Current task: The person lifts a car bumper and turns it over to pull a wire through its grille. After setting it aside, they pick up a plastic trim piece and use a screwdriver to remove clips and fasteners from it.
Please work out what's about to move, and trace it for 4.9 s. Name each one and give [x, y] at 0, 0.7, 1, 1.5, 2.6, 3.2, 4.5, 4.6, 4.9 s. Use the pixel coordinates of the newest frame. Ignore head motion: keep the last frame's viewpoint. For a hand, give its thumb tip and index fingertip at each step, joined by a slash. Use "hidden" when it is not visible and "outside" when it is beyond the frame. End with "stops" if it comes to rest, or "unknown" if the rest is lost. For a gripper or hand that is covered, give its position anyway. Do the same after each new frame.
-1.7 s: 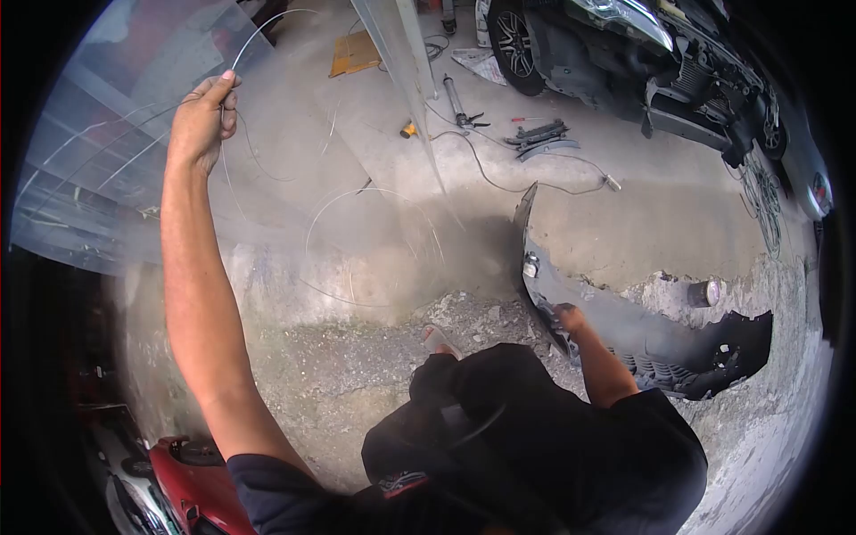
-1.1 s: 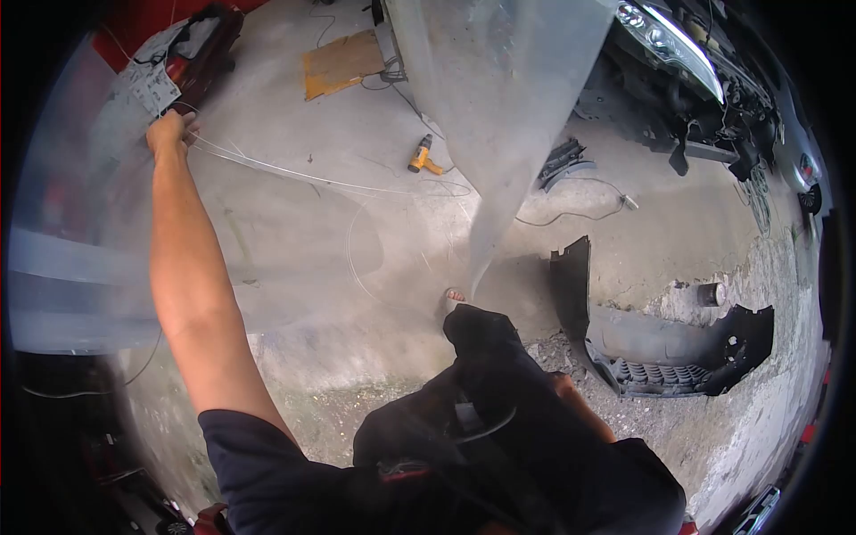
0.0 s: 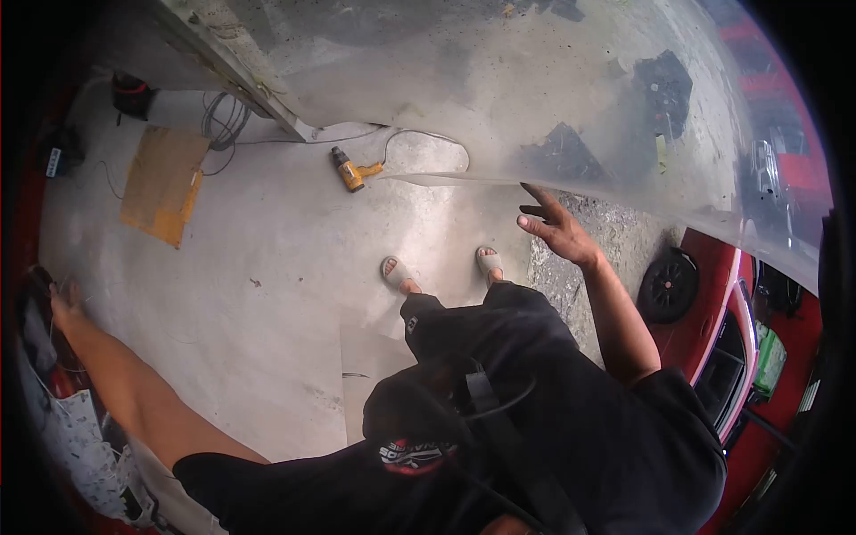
translucent plastic curtain: [535, 94] [504, 113] [539, 65] [502, 28] [338, 141] [574, 172] stops
curved black plastic trim piece: [472, 72] [472, 72] [472, 72] [472, 72] [472, 72] [472, 72] [504, 87] [511, 90] [510, 103]
left hand: [52, 286]/[56, 285] [312, 301]/[304, 300] [486, 277]/[480, 253] [568, 147]/[560, 131] [461, 214]/[443, 216] [479, 90]/[469, 90] [506, 86]/[516, 82] [520, 90]/[526, 83] [536, 97]/[537, 93]
right hand: [520, 221]/[528, 186] [638, 213]/[647, 201] [624, 179]/[636, 134] [653, 310]/[650, 300] [640, 199]/[632, 203] [572, 145]/[568, 153] [504, 125]/[502, 125] [506, 124]/[513, 122] [514, 123]/[521, 119]

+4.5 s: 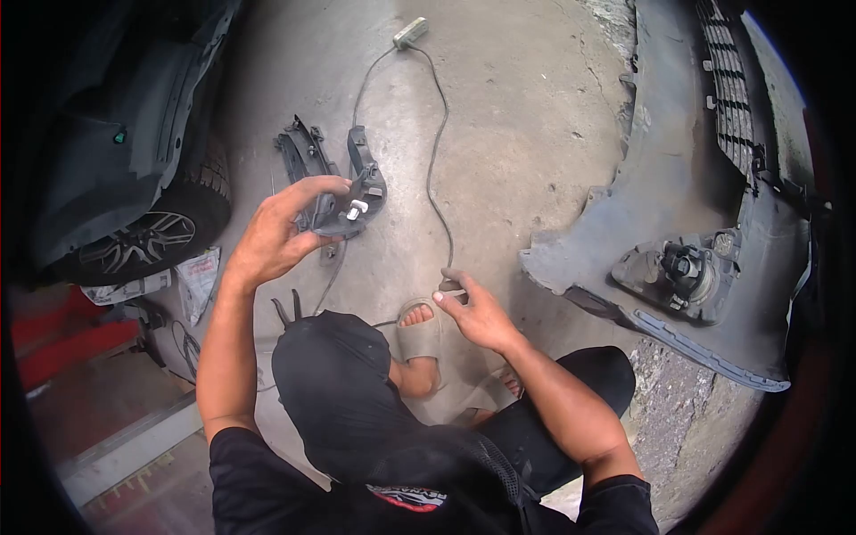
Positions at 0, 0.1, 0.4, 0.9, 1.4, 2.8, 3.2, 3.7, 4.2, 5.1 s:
curved black plastic trim piece: [364, 194] [363, 220] [399, 261] [437, 313] [512, 390] [521, 364] [523, 377] [529, 378] [495, 397] [561, 379]
small white plastic clip: [356, 209] [347, 224] [386, 213] [427, 311] [456, 406] [491, 384] [494, 382] [492, 389] [507, 393] [571, 417]
left hand: [328, 236]/[342, 189] [329, 265]/[335, 203] [375, 275]/[388, 214] [376, 351]/[452, 277] [441, 429]/[494, 412] [467, 379]/[482, 379] [474, 377]/[489, 376] [474, 384]/[487, 382] [487, 383]/[497, 377] [277, 224]/[276, 214]
right hand: [435, 298]/[446, 273] [438, 292]/[465, 249] [439, 314]/[465, 260] [462, 326]/[483, 287] [517, 379]/[539, 347] [488, 400]/[500, 374] [485, 403]/[501, 372] [485, 406]/[499, 375] [497, 403]/[512, 373] [524, 433]/[575, 402]

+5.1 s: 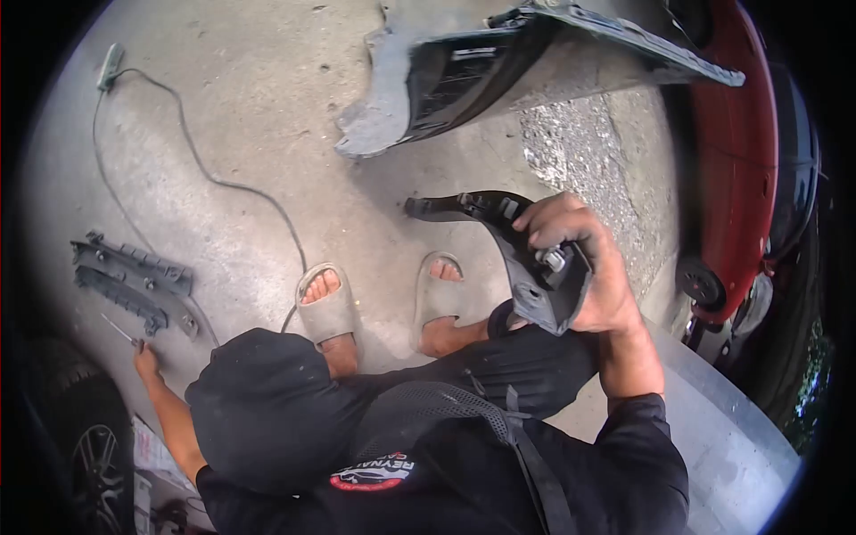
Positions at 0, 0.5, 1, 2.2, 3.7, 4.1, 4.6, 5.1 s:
curved black plastic trim piece: [511, 230] [537, 256] [543, 268] [565, 222] [571, 189] [570, 192] [574, 191] [580, 194]
red-handled screwdriver: [131, 340] [101, 344] [349, 306] [494, 300] [521, 261] [514, 263] [507, 264] [499, 286]
small white plastic clip: [550, 259] [570, 293] [558, 316] [606, 274] [618, 224] stops
left hand: [143, 344]/[135, 337] [106, 340]/[100, 324] [339, 330]/[327, 311] [460, 330]/[512, 286] [491, 303]/[548, 255] [474, 308]/[541, 256] [469, 316]/[537, 258] [502, 337]/[563, 276]
right hand: [511, 322]/[540, 240] [579, 356]/[568, 282] [572, 367]/[550, 305] [619, 284]/[622, 254] [601, 243]/[633, 230] [604, 236]/[632, 233] stops

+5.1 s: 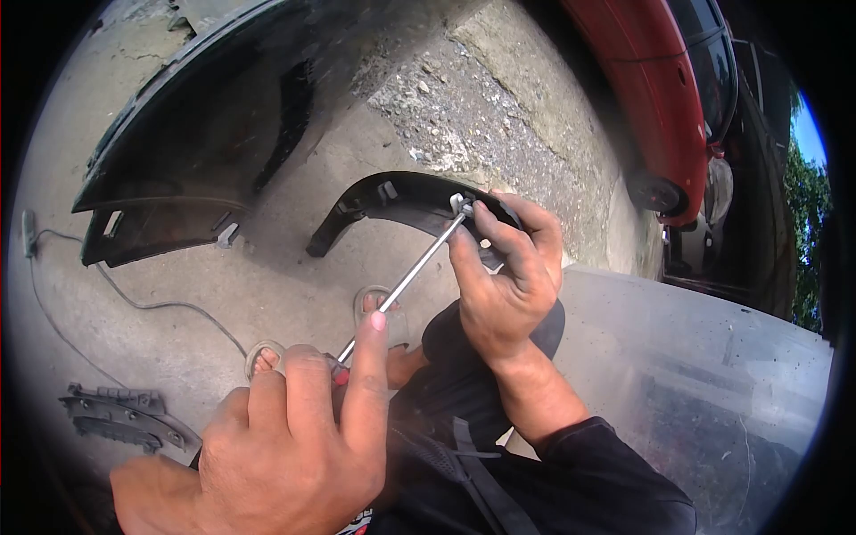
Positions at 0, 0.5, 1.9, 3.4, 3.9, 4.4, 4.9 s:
curved black plastic trim piece: [401, 195] [414, 190] [371, 244] [386, 303] [393, 295] [399, 301] [402, 303]
red-handled screwdriver: [368, 328] [405, 308] hidden [459, 211] [454, 218] [457, 223] [439, 216]
small white plastic clip: [461, 206] [479, 196] [497, 208] [401, 234] [415, 227] stops
left hand: [338, 402]/[368, 320] [377, 368]/[398, 300] [439, 474]/[481, 457] [437, 139]/[449, 199] [451, 177]/[451, 217] [456, 190]/[452, 222] [428, 174]/[439, 212]
right hand: [459, 230]/[478, 211] [479, 222]/[494, 201] [472, 215]/[504, 210] [405, 243]/[413, 223] [416, 238]/[426, 218] [420, 240]/[430, 222] [422, 243]/[428, 224]

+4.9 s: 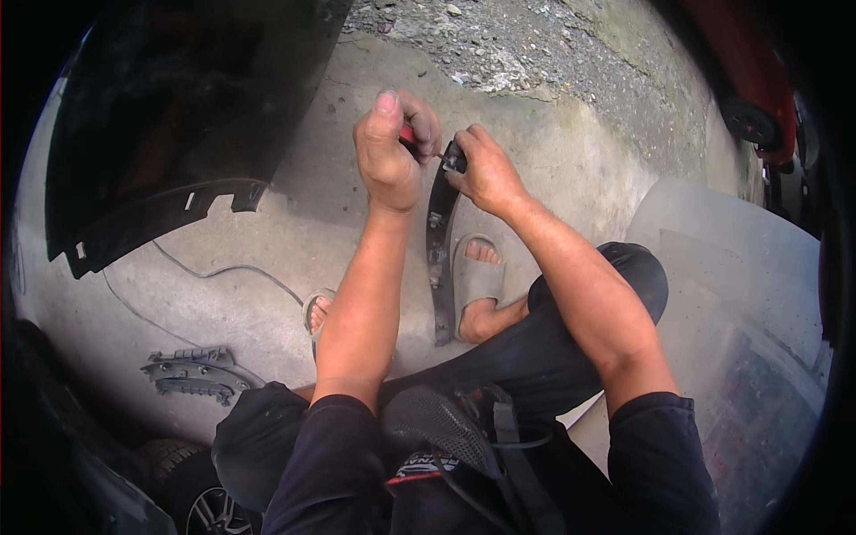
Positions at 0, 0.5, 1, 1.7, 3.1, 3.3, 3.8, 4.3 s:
curved black plastic trim piece: [439, 243] [442, 247] [445, 252] [442, 264] [513, 59] [506, 64] [523, 146] [516, 116]
red-handled screwdriver: [413, 140] hidden hidden hidden [440, 140] [458, 150] [441, 161] [479, 158]
small white plastic clip: [451, 162] [453, 165] [460, 171] [465, 181] hidden hidden hidden hidden
left hand: [375, 95]/[420, 135] [410, 101]/[440, 138] [409, 109]/[441, 141] [419, 113]/[447, 152] [467, 143]/[452, 127] [486, 156]/[470, 145] [472, 169]/[450, 157] [473, 172]/[460, 153]
right hand: [456, 173]/[460, 150] [459, 176]/[464, 156] [464, 181]/[469, 166] [470, 192]/[472, 177] [622, 70]/[633, 82] [618, 72]/[632, 81] [617, 184]/[610, 172] [556, 181]/[552, 176]

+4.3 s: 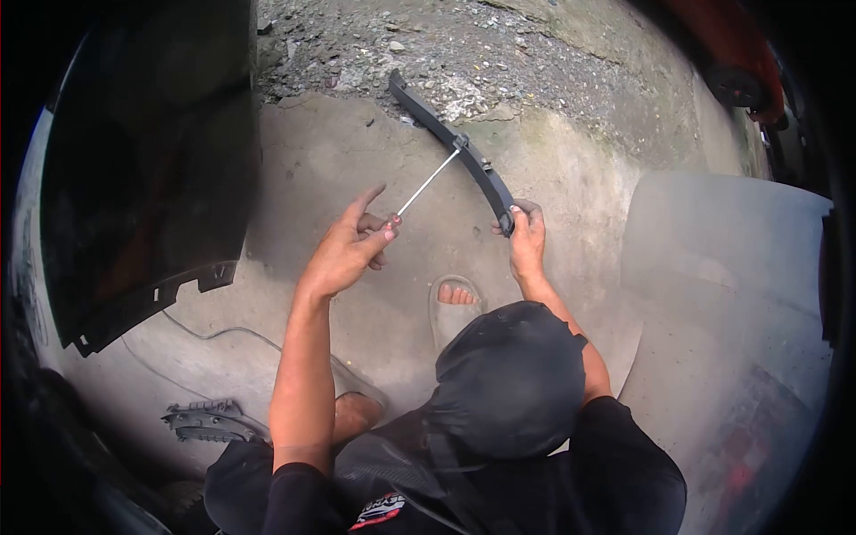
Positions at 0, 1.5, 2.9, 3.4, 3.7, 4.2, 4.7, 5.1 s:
curved black plastic trim piece: [461, 147] [450, 143] [448, 139] [450, 132] [450, 132] [451, 134] [447, 133] [457, 179]
red-handled screwdriver: [404, 210] [432, 239] [432, 240] [430, 241] [418, 243] [404, 235] [426, 212] [434, 268]
left hand: [394, 228]/[388, 207] [427, 252]/[428, 238] [432, 245]/[431, 234] [428, 239]/[429, 226] [418, 246]/[421, 232] [408, 240]/[403, 226] [433, 218]/[420, 217] [444, 275]/[434, 274]
right hand: [515, 208]/[513, 202] [447, 221]/[452, 211] [444, 217]/[449, 206] [444, 213]/[448, 204] [447, 211]/[451, 197] [446, 216]/[450, 197] [444, 209]/[444, 201] [480, 199]/[474, 197]

